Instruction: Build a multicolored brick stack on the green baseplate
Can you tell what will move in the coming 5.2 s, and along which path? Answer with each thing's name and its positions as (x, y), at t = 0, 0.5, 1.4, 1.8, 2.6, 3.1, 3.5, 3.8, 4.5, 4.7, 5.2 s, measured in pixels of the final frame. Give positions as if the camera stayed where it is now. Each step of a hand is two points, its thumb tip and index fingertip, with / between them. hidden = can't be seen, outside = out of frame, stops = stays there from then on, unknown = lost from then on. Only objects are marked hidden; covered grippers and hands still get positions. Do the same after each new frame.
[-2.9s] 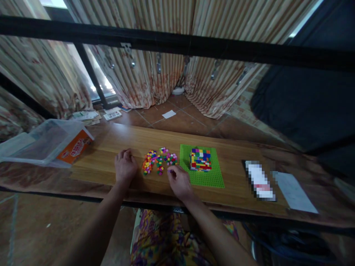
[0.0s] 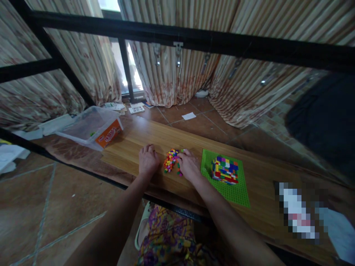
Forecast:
bright pink toy brick: hidden hidden (182, 160) (211, 173) (235, 168) (234, 168) (234, 168) hidden hidden hidden hidden
right hand: (178, 158)/(176, 159) (181, 160)/(179, 160) (184, 160)/(181, 161) (214, 175)/(211, 171) (240, 169)/(235, 169) (239, 170)/(233, 168) (249, 170)/(245, 167) (235, 164)/(232, 164) (236, 165)/(234, 165) (244, 169)/(241, 168) (188, 176)/(186, 173)

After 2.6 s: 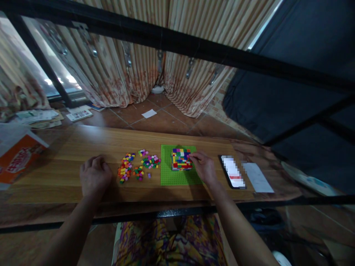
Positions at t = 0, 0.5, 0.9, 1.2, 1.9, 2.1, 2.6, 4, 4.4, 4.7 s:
lilac toy brick: (149, 175) (149, 175) (149, 175) (149, 175) (149, 175) (149, 175) (149, 177) (186, 155) (182, 155) (182, 156)
right hand: (191, 156)/(188, 158) (191, 158)/(187, 158) (198, 155)/(197, 153) (188, 153)/(187, 153) (189, 154)/(188, 154) (193, 156)/(193, 155) (148, 179)/(147, 177) (188, 155)/(185, 157) (184, 156)/(181, 158) (184, 156)/(182, 158)

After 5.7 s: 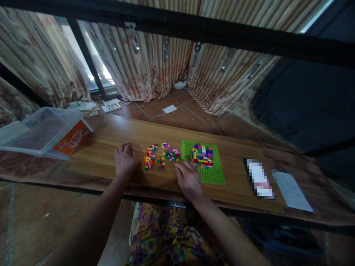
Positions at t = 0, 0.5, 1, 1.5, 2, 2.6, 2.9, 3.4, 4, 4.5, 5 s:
pink toy brick: (168, 146) (169, 146) (169, 144) (209, 154) (209, 151) (206, 152) (206, 153) hidden hidden hidden hidden
right hand: (178, 167)/(173, 167) (170, 148)/(169, 151) (171, 146)/(169, 148) (210, 154)/(208, 153) (211, 152)/(207, 153) (208, 153)/(205, 153) (208, 154)/(206, 153) (211, 152)/(212, 147) (207, 151)/(209, 147) (208, 160)/(205, 156) (168, 172)/(166, 169)

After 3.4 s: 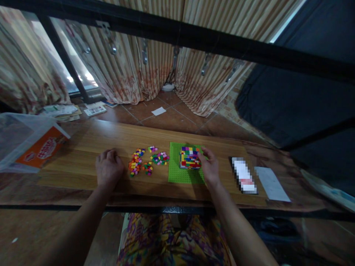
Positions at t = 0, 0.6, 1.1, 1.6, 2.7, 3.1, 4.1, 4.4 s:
magenta toy brick: hidden hidden hidden (156, 172) (203, 160) (200, 157) stops
right hand: (199, 154)/(200, 148) (195, 153)/(197, 148) (195, 163)/(192, 158) (156, 177)/(154, 174) (203, 162)/(200, 161) (202, 158)/(199, 157) stops

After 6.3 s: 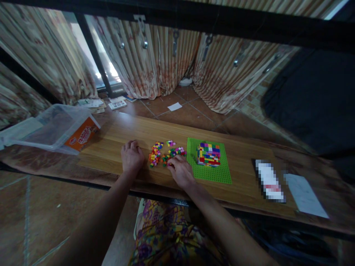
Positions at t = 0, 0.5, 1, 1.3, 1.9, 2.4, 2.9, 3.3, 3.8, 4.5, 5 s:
small toy brick: (168, 163) (169, 164) (219, 154) (218, 154) (217, 154) (218, 154) hidden hidden hidden hidden hidden
right hand: (169, 166)/(167, 167) (170, 164)/(167, 167) (221, 154)/(218, 155) (219, 155)/(215, 156) (220, 156)/(214, 154) (221, 158)/(213, 153) (226, 160)/(220, 154) (193, 177)/(186, 171) (175, 154)/(180, 145) (178, 155)/(173, 148) (175, 156)/(170, 154)

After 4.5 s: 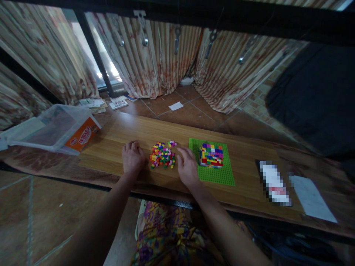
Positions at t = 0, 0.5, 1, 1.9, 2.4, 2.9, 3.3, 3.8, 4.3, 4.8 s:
small toy brick: hidden (175, 153) (174, 154) (217, 154) (218, 156) (218, 156) (218, 155) (218, 155) hidden hidden
right hand: (179, 156)/(175, 149) (177, 157)/(171, 155) (176, 155)/(174, 157) (221, 154)/(215, 156) (221, 155)/(216, 158) (222, 156)/(215, 158) (222, 156)/(216, 155) (222, 157)/(216, 155) (191, 159)/(186, 157) (176, 145)/(173, 144)

